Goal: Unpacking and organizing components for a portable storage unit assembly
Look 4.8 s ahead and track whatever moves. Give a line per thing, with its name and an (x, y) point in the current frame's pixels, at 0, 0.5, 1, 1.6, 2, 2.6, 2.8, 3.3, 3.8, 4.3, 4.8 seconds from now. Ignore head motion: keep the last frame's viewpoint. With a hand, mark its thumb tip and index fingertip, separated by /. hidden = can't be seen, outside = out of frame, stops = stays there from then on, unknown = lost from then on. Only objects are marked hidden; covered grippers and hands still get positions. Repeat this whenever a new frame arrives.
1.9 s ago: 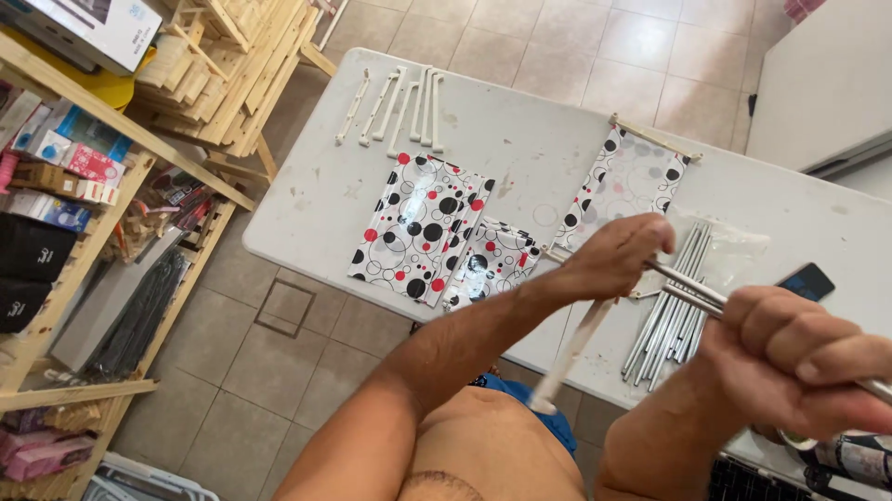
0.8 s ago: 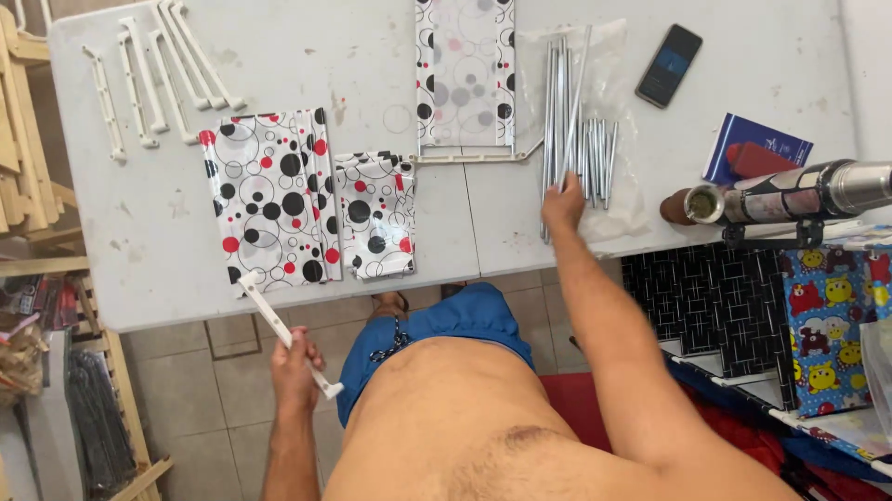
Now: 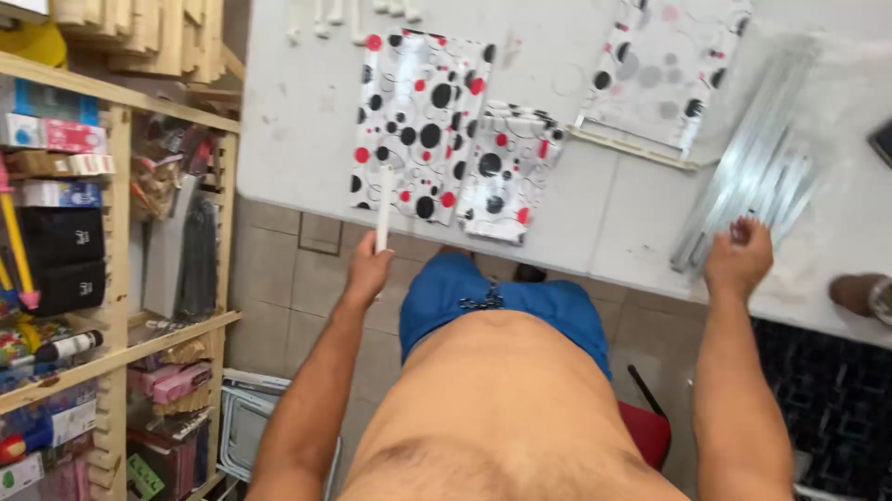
white plastic bracket: (383, 216) (287, 118) outside outside stops
white plastic bracket: (630, 149) (630, 149) (630, 149) (630, 149) (626, 144) (700, 62) outside (469, 313) (305, 377) (357, 395) (183, 392)
white plastic bracket: outside outside hidden hidden hidden hidden hidden (228, 146) (296, 271) (262, 233) (362, 340)
polka-dot fabric shelf panel: (662, 70) (662, 70) (662, 70) (662, 70) (649, 75) (708, 9) outside (247, 278) (214, 378) (199, 355) (247, 387)
left hand: (390, 251)/(389, 245) (302, 150)/(305, 137) (294, 45)/(295, 32) (415, 70)/(406, 38) (591, 309)/(604, 325) (610, 377)/(599, 377) (548, 398)/(512, 381) (410, 347)/(415, 311) (344, 372)/(346, 347) (357, 392)/(347, 367) (264, 224)/(286, 246)
right hand: (726, 234)/(740, 217) (607, 395)/(617, 392) (595, 468)/(610, 463) (577, 344)/(590, 345) (617, 168)/(619, 158) (695, 64)/(688, 72) outside (468, 317)/(483, 318) (338, 380)/(337, 313) (372, 381)/(367, 358) (299, 453)/(298, 436)

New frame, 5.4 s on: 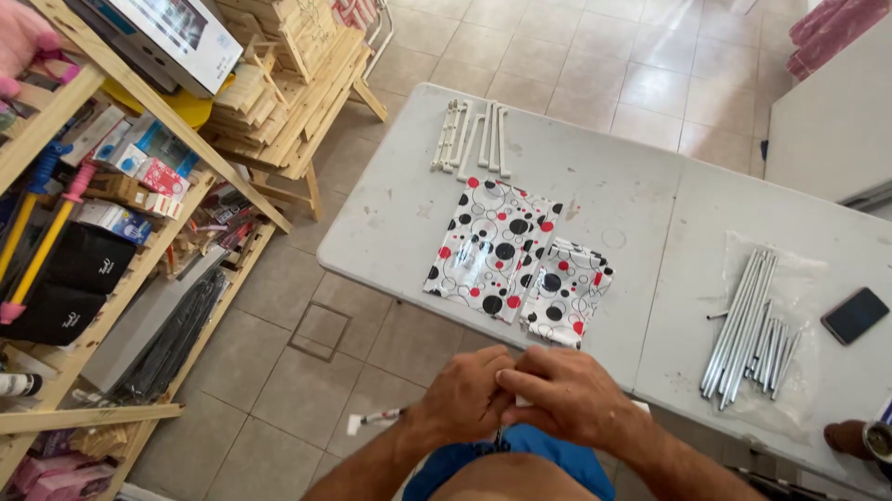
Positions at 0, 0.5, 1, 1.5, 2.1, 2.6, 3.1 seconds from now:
white plastic bracket: (527, 399) (565, 420) (662, 384) (625, 219) (473, 207) (424, 153) (439, 146)
white plastic bracket: (354, 424) (343, 379) (287, 409) (345, 438) (323, 415) (301, 393) (285, 278)
polka-dot fabric shelf panel: (390, 416) (393, 378) (442, 354) (355, 368) (295, 319) (269, 322) (271, 176)
left hand: (518, 382)/(504, 387) (534, 419)/(534, 395) (429, 331)/(420, 347) (341, 364)/(337, 376) (273, 376)/(280, 394) (214, 424)/(204, 448) (261, 272)/(265, 280)
right hand: (505, 419)/(499, 379) (509, 430)/(526, 402) (620, 360)/(667, 369) (668, 218)/(678, 215) (483, 223)/(479, 233) (417, 187)/(423, 183) (347, 219)/(346, 208)

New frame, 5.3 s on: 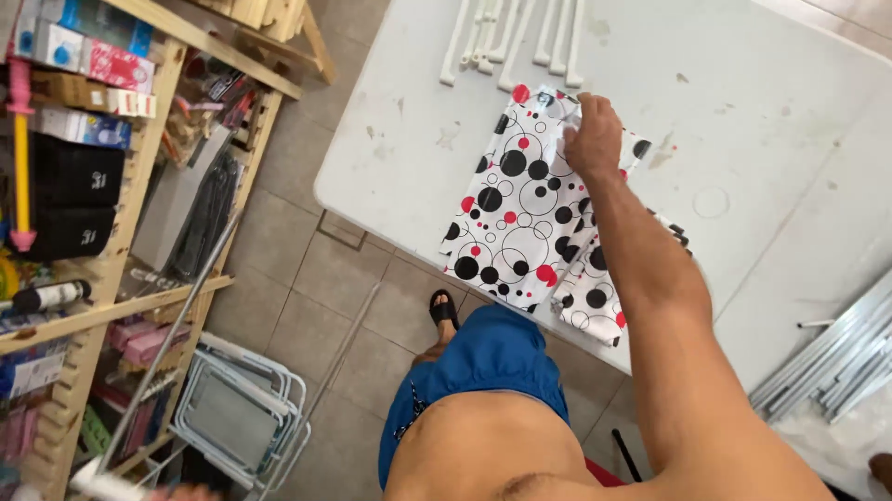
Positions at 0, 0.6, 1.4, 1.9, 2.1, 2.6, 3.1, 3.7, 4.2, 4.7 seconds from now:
white plastic bracket: (111, 486) (556, 80) (475, 370) (371, 308) (298, 378) (289, 402) (404, 407) (483, 402) outside outside
long metal rod: (170, 341) (815, 217) outside outside outside (604, 418) (660, 473) outside outside outside
long metal rod: (323, 385) (373, 375) (630, 324) (507, 125) (485, 230) (497, 290) (595, 407) (828, 483) outside outside
left hand: (162, 478)/(185, 481) (562, 146)/(553, 144) (481, 418)/(518, 368) (397, 346)/(416, 286) (333, 348)/(346, 379) (347, 407)/(368, 394) (428, 400)/(432, 382) (505, 401)/(507, 390) outside/(770, 436) outside
right hand: (569, 128)/(579, 98) (802, 236)/(707, 238) outside outside outside (516, 367)/(528, 361) (625, 468)/(554, 410) outside outside outside

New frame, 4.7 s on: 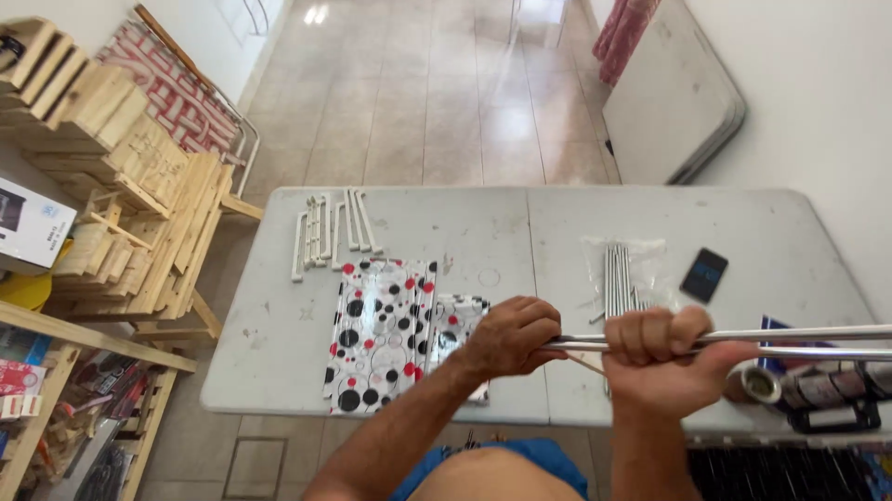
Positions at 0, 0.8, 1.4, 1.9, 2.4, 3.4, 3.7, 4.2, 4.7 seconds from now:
white plastic bracket: (583, 362) (432, 290) (331, 337) (417, 406) (429, 432) (286, 238) stops
long metal rod: (739, 335) (641, 344) (616, 347) hidden hidden hidden hidden hidden hidden
long metal rod: (739, 352) (647, 345) (624, 343) hidden hidden hidden hidden hidden hidden
left hand: (567, 355)/(554, 336) (430, 295)/(420, 281) (292, 281)/(299, 286) (387, 336)/(390, 336) (427, 408)/(426, 403) (276, 272)/(274, 256) (330, 292)/(328, 274) (443, 385)/(458, 380) (556, 355)/(559, 346)

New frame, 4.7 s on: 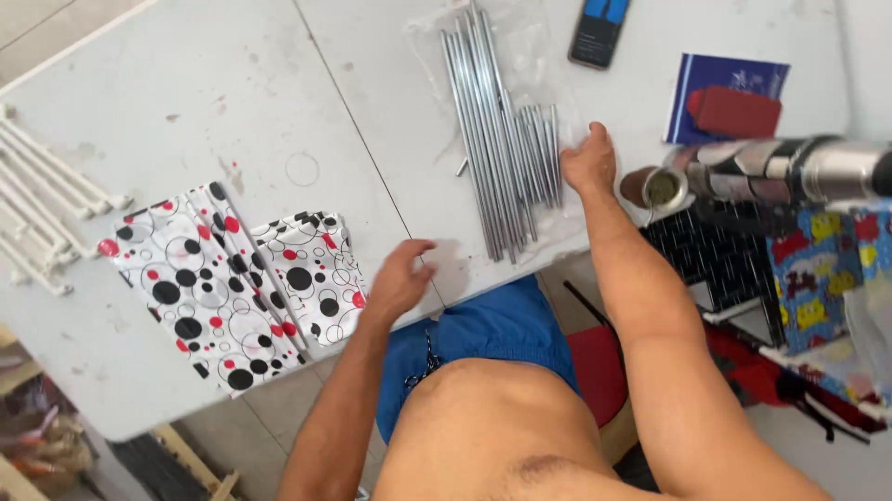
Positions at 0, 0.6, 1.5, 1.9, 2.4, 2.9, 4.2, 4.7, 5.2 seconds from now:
bundle of metal rods: (498, 139) (457, 140) (428, 139) (425, 135) (441, 99) stops
clear plastic bag: (527, 111) (517, 110) (547, 118) (532, 143) (540, 144) (522, 180) (419, 225) (377, 217) (216, 173)
left hand: (428, 265)/(430, 245) (475, 206)/(445, 186) (451, 224)/(421, 204) (446, 224)/(422, 208) (444, 164)/(449, 157) (452, 209)/(455, 198) (429, 278)/(427, 281) (363, 274)/(362, 263) (225, 304)/(200, 304)
right hand: (564, 153)/(590, 127) (521, 186)/(513, 149) (594, 170)/(599, 106) (575, 176)/(588, 137) (542, 264)/(533, 262) (624, 150)/(573, 139) (551, 47)/outside (516, 74)/(525, 47) (463, 208)/(458, 197)

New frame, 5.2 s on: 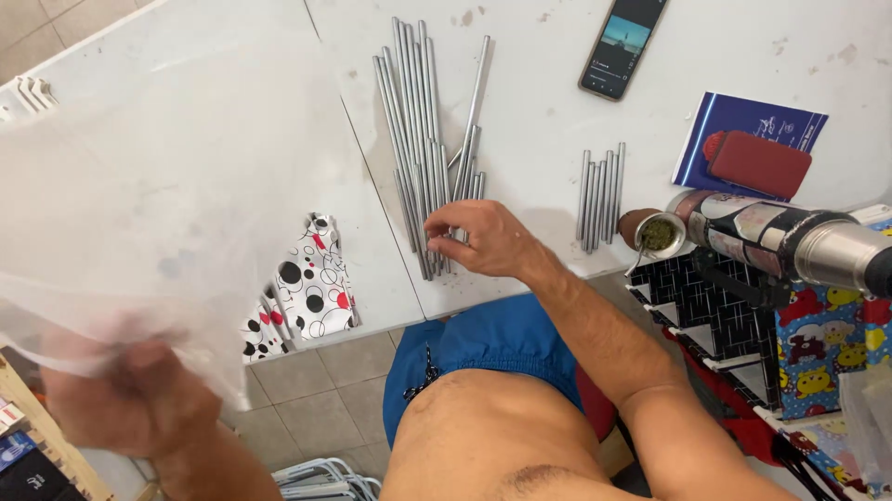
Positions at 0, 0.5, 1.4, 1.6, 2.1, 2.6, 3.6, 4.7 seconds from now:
clear plastic bag: (160, 209) (302, 112) (269, 173) stops
stack of large polka-dot fabric sheets: (262, 327) (262, 327) (154, 290) (160, 282) (125, 298) (29, 346) (215, 302) (179, 264)
left hand: (148, 337)/(133, 328) (322, 187)/(332, 172) (201, 301)/(174, 296) (208, 281)/(189, 275) (178, 305)/(185, 289) (91, 322)/(84, 307) (254, 324)/(253, 292) (289, 279)/(274, 257)
right hand: (429, 244)/(427, 232) (440, 268)/(436, 256) (261, 312)/(267, 274) (242, 286)/(261, 254) (232, 292)/(241, 278) (156, 284)/(167, 261) (278, 315)/(286, 307) (313, 268)/(335, 235)

